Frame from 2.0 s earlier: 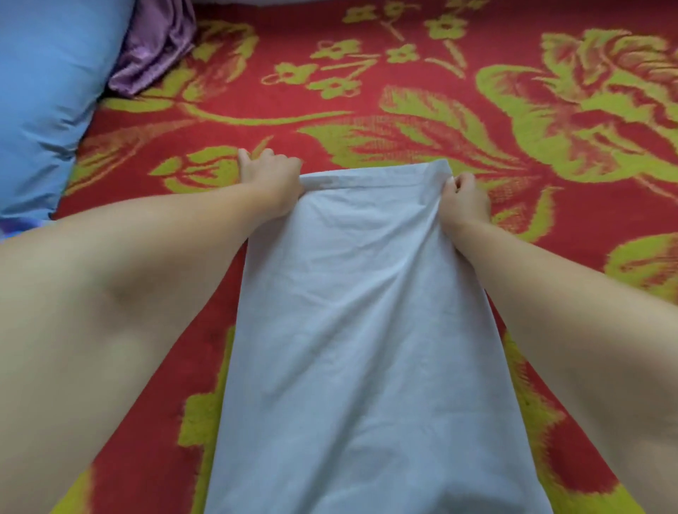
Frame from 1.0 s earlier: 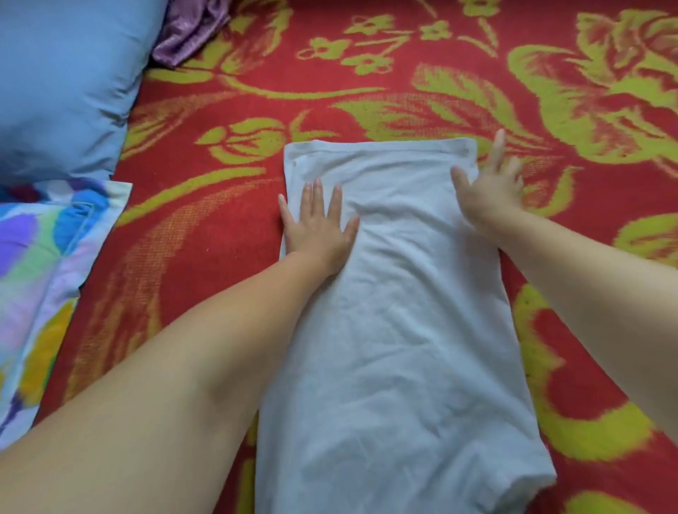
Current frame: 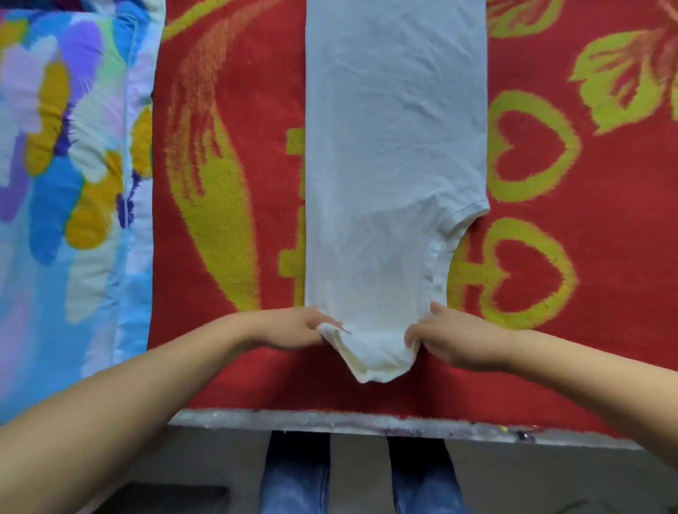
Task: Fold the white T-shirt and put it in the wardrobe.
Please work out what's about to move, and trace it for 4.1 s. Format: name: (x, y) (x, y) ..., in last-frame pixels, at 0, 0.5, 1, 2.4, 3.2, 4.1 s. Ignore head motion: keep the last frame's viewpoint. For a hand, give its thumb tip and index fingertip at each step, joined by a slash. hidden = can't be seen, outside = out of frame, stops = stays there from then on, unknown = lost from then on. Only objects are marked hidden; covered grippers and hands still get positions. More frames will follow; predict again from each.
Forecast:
white T-shirt: (387, 159) (392, 123) (393, 122) (387, 177) (390, 241) (387, 183)
left hand: (330, 337)/(349, 339) (308, 163)/(301, 147) (325, 239)/(357, 203) (351, 211)/(340, 175) (304, 284)/(319, 296) (320, 197)/(301, 175)
right hand: (422, 334)/(402, 340) (425, 170)/(426, 137) (455, 233)/(412, 208) (440, 185)/(448, 152) (481, 263)/(435, 279) (451, 188)/(457, 161)

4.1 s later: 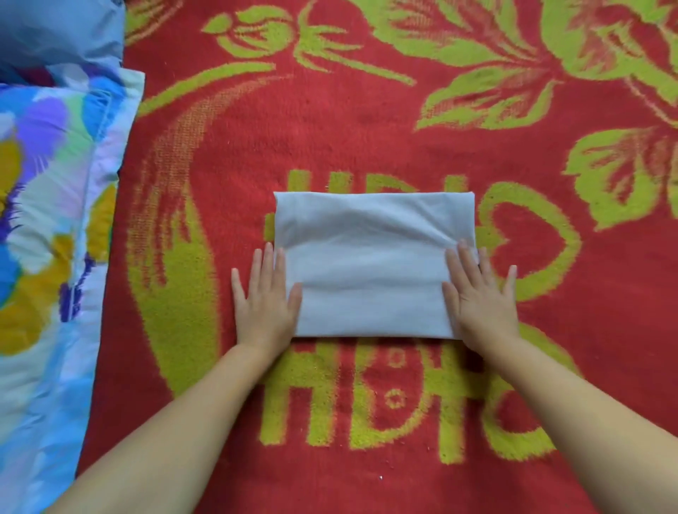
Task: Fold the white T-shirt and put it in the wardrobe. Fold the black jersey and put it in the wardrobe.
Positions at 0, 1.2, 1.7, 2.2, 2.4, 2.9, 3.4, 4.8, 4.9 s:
white T-shirt: (375, 265) hidden hidden hidden hidden hidden hidden outside outside
left hand: (299, 289)/(280, 259) (67, 297)/(166, 207) unknown
right hand: (445, 282)/(450, 250) (404, 310)/(296, 238) unknown

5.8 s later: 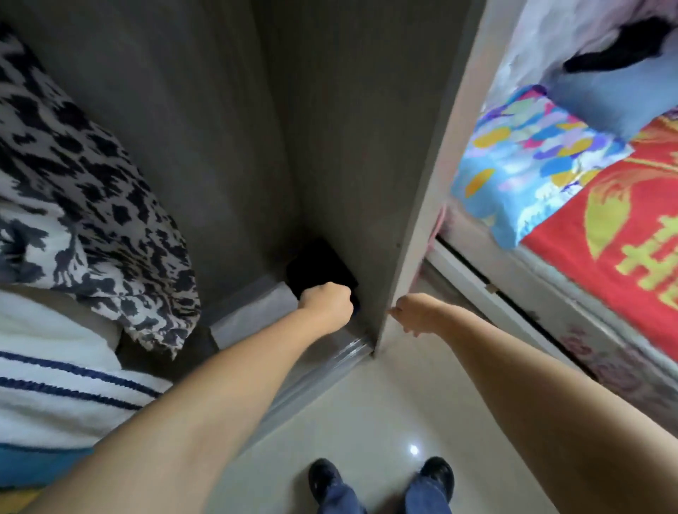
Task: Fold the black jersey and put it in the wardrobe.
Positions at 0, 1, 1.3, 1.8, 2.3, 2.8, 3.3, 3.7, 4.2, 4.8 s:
black jersey with white sleeves: (625, 47) (625, 47) (625, 47) (625, 47) (625, 47) (625, 47) (625, 47) (625, 47) (619, 62) (655, 65)
left hand: (341, 297)/(341, 303) outside outside outside outside (637, 76)/(630, 84) (602, 83)/(600, 86) (591, 78)/(605, 56) (585, 94)/(584, 98) outside
right hand: (395, 309)/(401, 325) outside outside outside outside outside (646, 133)/(639, 138) (619, 153)/(619, 155) (618, 156)/(617, 159) (656, 76)/(660, 63)

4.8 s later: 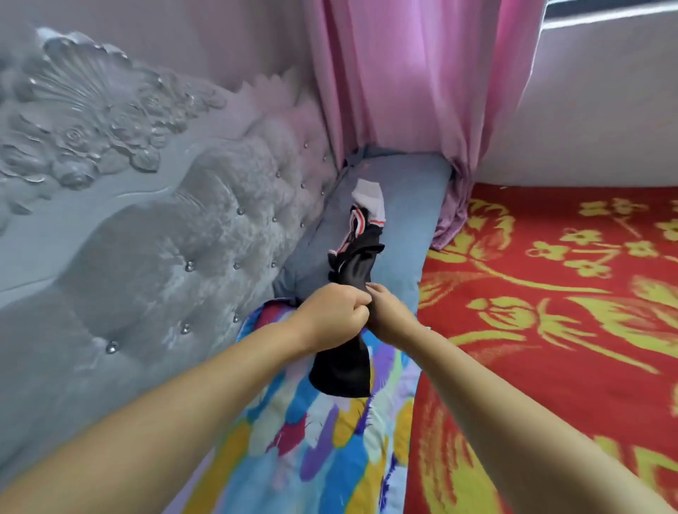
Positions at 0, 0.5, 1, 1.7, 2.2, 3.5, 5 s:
black jersey with white sleeves: (353, 281) outside outside hidden hidden hidden hidden
left hand: (363, 304)/(349, 312) outside/(491, 482) outside unknown
right hand: (359, 314)/(354, 286) (580, 275)/(514, 230) unknown

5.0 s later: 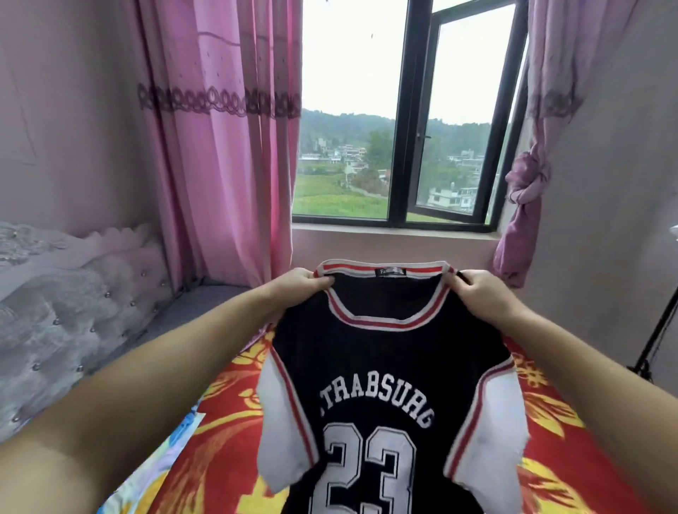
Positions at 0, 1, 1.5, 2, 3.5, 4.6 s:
black jersey with white sleeves: (387, 403) (364, 417) (361, 390) (353, 401) (345, 513) (336, 504)
left hand: (337, 281)/(329, 300) (389, 280)/(373, 281) (387, 260)/(379, 259) (336, 303)/(331, 304) outside outside
right hand: (440, 270)/(445, 294) (420, 335)/(402, 329) (419, 361)/(419, 342) (459, 419)/(461, 419) outside outside

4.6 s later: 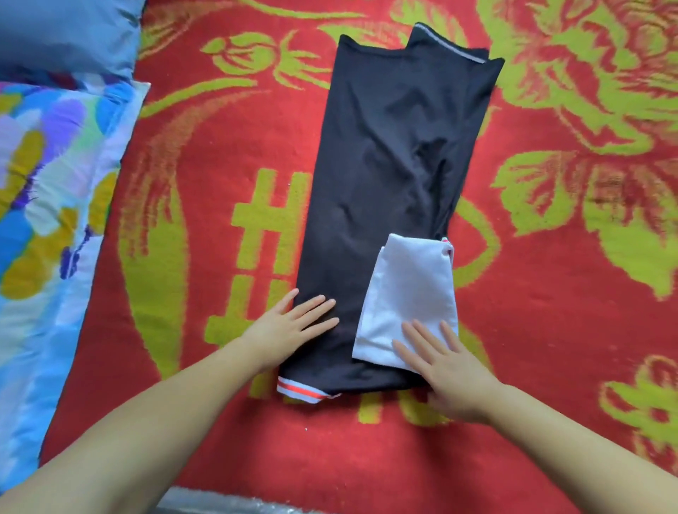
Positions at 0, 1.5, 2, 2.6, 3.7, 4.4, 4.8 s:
black jersey with white sleeves: (381, 223) (405, 256) (405, 248) (411, 315) (415, 319) (405, 274) (407, 274)
left hand: (290, 330)/(337, 311) (331, 284)/(330, 267) (349, 362)/(379, 315) (344, 367)/(355, 366) (333, 340)/(352, 345) (373, 272)/(357, 241) (392, 326)/(396, 268)
right hand: (438, 399)/(399, 342) (460, 280)/(452, 266) (433, 368)/(413, 309) (455, 347)/(448, 356) (480, 329)/(441, 324) (439, 264)/(445, 237) (444, 310)/(425, 265)

